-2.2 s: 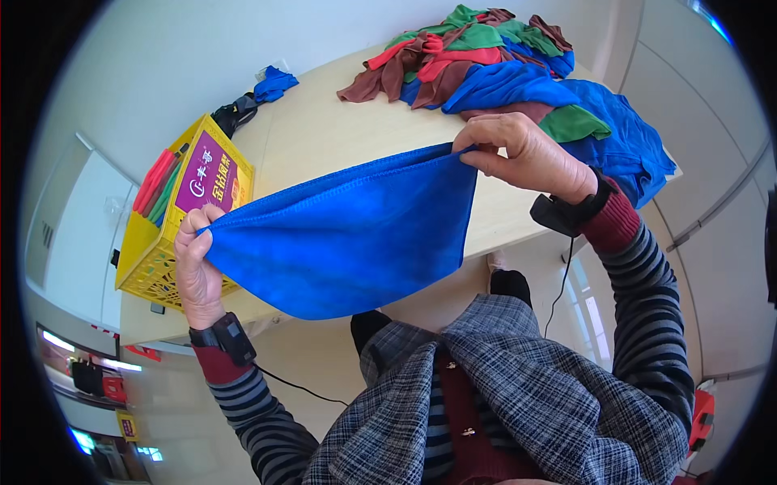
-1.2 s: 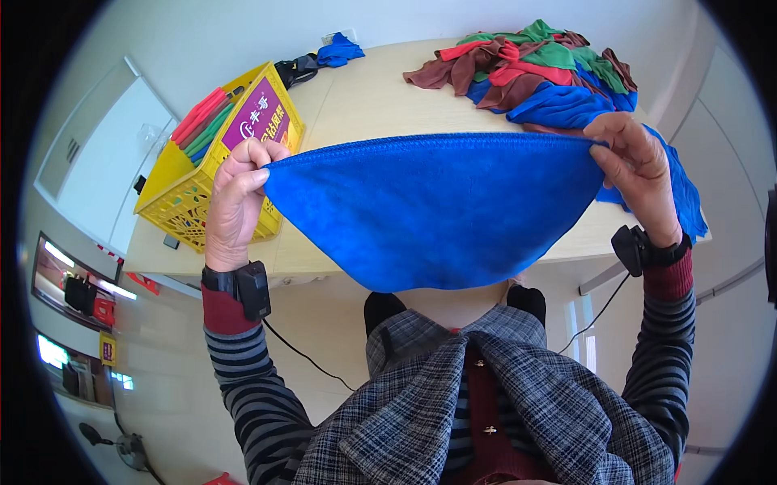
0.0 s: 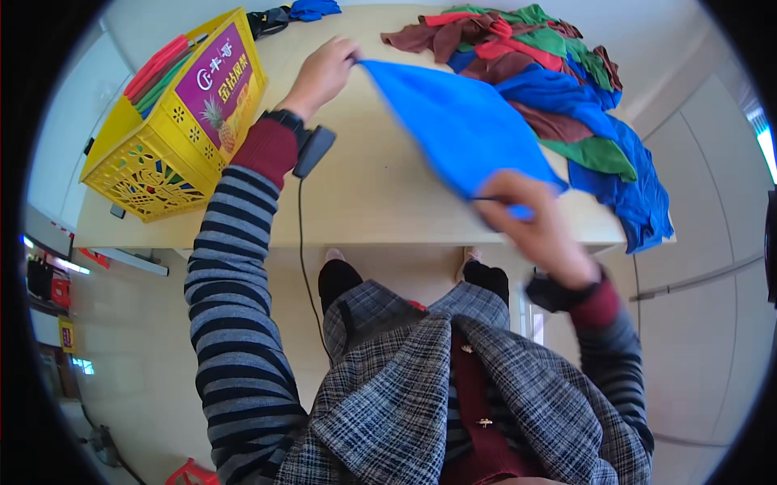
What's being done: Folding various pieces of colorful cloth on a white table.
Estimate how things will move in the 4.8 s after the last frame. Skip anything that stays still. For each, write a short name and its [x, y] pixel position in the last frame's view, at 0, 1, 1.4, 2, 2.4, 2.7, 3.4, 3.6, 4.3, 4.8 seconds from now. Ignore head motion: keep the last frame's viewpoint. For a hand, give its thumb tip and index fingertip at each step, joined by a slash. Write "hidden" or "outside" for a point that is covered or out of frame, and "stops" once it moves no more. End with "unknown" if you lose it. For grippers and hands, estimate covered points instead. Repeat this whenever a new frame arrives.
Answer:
blue microfiber cloth: [467, 133] [404, 176] [411, 174] [406, 176] [400, 185] [394, 181] [395, 180] [398, 182] [405, 170] [403, 176]
left hand: [352, 58]/[354, 54] [373, 205]/[364, 175] unknown
right hand: [480, 211]/[481, 204] [472, 195]/[488, 171] [474, 224]/[489, 198] unknown

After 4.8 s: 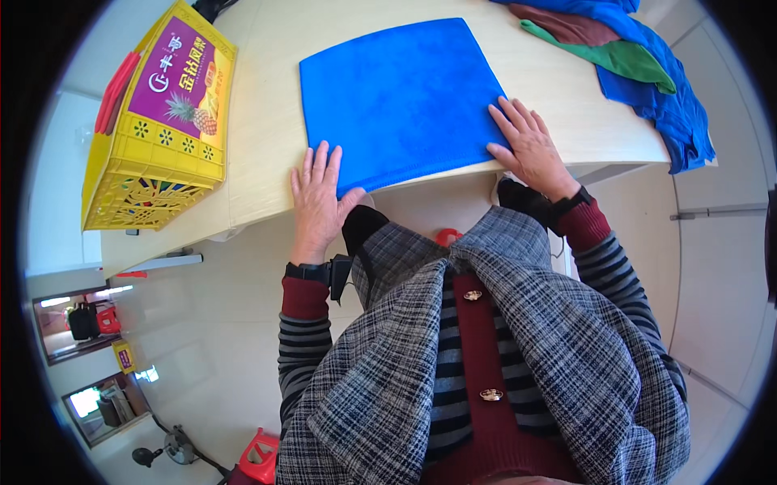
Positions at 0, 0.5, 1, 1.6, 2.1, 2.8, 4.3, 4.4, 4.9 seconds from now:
blue microfiber cloth: [401, 107] [400, 113] [401, 109] [399, 101] [400, 110] [405, 108] [409, 108] [407, 108] [427, 112]
left hand: [356, 183]/[340, 149] [324, 208]/[325, 200] [294, 140]/[293, 138] [308, 119]/[297, 112] [308, 146]/[292, 132] [348, 128]/[331, 109] [382, 118]/[378, 92] [380, 118]/[375, 93] [426, 220]/[436, 208]
right hand: [490, 145]/[493, 106] [510, 173]/[500, 145] [508, 87]/[507, 84] [484, 72]/[489, 70] [493, 102]/[496, 82] [437, 123]/[434, 83] [427, 120]/[439, 87] [428, 126]/[440, 92] [478, 141]/[487, 109]

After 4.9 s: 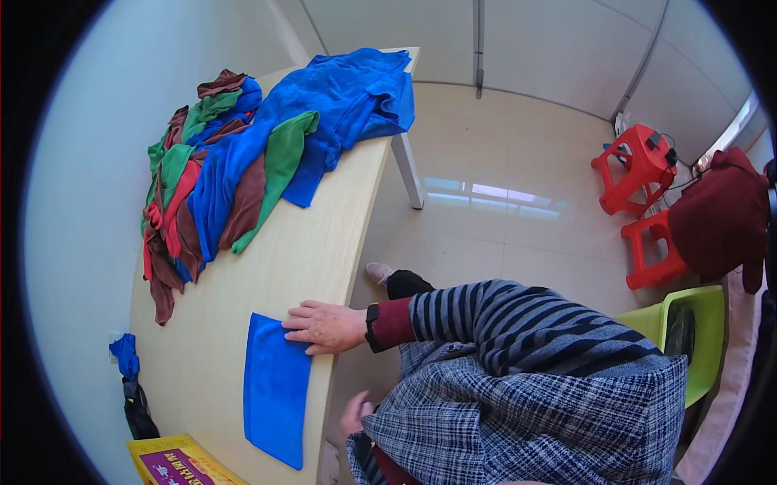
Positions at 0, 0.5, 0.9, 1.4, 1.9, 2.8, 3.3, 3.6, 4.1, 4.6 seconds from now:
left hand: [371, 403]/[365, 390] [385, 371]/[382, 358] [393, 358]/[391, 345] [368, 342]/[367, 326] [375, 373]/[371, 357] [321, 453]/[311, 436] [289, 392]/[265, 387] [291, 404]/[265, 400] [285, 435]/[264, 431] [285, 406]/[261, 396]
right hand: [311, 358]/[290, 338] [310, 350]/[289, 329] [312, 350]/[292, 323] [318, 347]/[301, 315] [306, 340]/[294, 311] [319, 310]/[307, 301] [285, 380]/[263, 368] [292, 368]/[268, 354] [295, 340]/[275, 323] [278, 359]/[258, 334]

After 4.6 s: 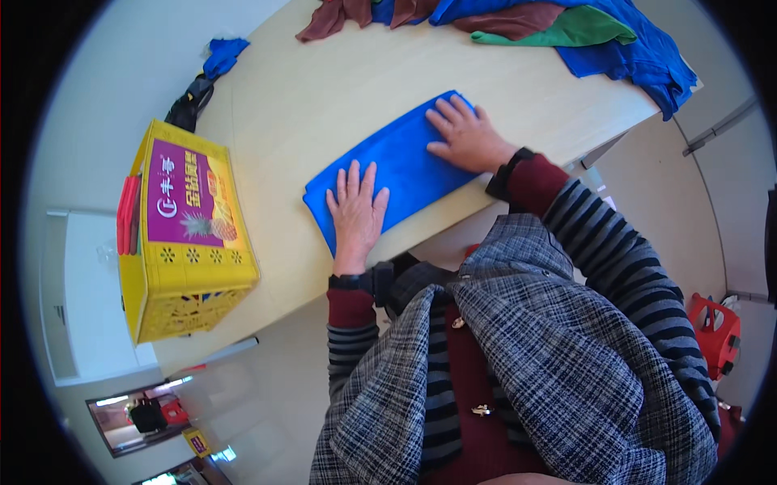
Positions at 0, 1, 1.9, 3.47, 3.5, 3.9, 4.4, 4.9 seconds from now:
blue microfiber cloth: [395, 167] [395, 169] [416, 152] [405, 159] [406, 159] [402, 161] [415, 169] [418, 165]
left hand: [388, 191]/[370, 163] [324, 203]/[326, 196] [428, 125]/[415, 133] [410, 180]/[388, 151] [410, 180]/[389, 153] [401, 175]/[382, 150] [417, 208]/[399, 185] [416, 168]/[401, 140]

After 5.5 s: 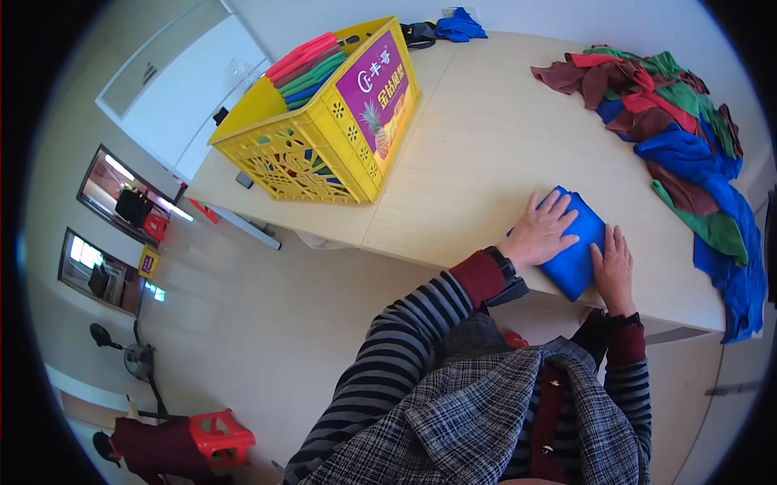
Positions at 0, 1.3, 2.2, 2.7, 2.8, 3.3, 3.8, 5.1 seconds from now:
blue microfiber cloth: [568, 242] [557, 231] [556, 238] [560, 236] [555, 234] [555, 233] [561, 233] [464, 143]
blue microfiber cloth: [686, 155] [686, 155] [686, 155] [686, 155] [686, 155] [686, 155] [686, 155] [700, 166]
left hand: [571, 236]/[570, 205] [560, 312]/[586, 281] [551, 309]/[576, 278] [547, 306]/[574, 279] [550, 305]/[575, 279] [548, 304]/[575, 283] [583, 286]/[604, 254] [491, 250]/[503, 225]
right hand: [594, 248]/[611, 227] [568, 235]/[571, 208] [553, 230]/[554, 202] [568, 220]/[573, 193] [563, 232]/[568, 202] [563, 235]/[568, 206] [608, 244]/[617, 225] [727, 209]/[730, 205]

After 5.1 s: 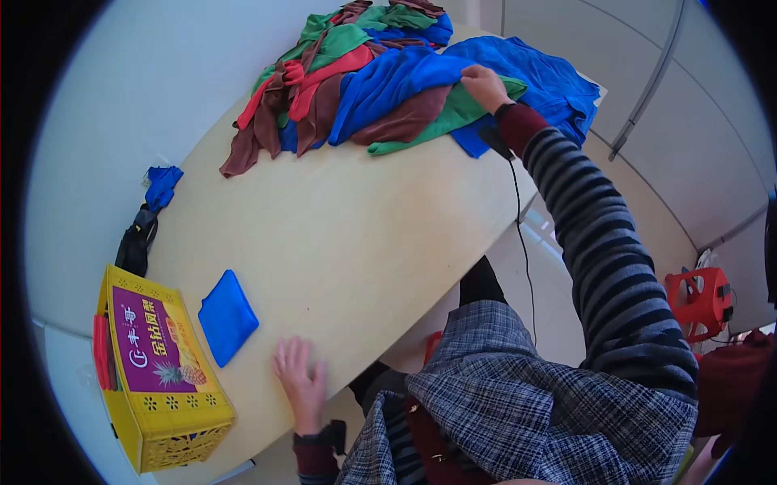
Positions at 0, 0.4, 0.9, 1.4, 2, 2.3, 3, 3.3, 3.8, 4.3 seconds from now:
blue microfiber cloth: [395, 87] [382, 88] [359, 127] [363, 311] [372, 272] [366, 273] [341, 264] [378, 306] [375, 322] [369, 348]
left hand: [321, 366]/[306, 344] [333, 368]/[316, 345] [332, 367]/[316, 347] [336, 350]/[319, 337] [374, 288]/[358, 296] [351, 289]/[346, 290] [200, 363]/[195, 345] [252, 392]/[248, 376] [287, 347]/[288, 342] [330, 317]/[320, 311]
right hand: [461, 76]/[461, 69] [419, 57]/[422, 46] [350, 202]/[339, 195] [399, 360]/[392, 357] [344, 193]/[364, 182] [353, 192]/[356, 181] [524, 85]/[521, 91] [551, 175]/[547, 183] [396, 200]/[388, 187] [328, 309]/[317, 297]

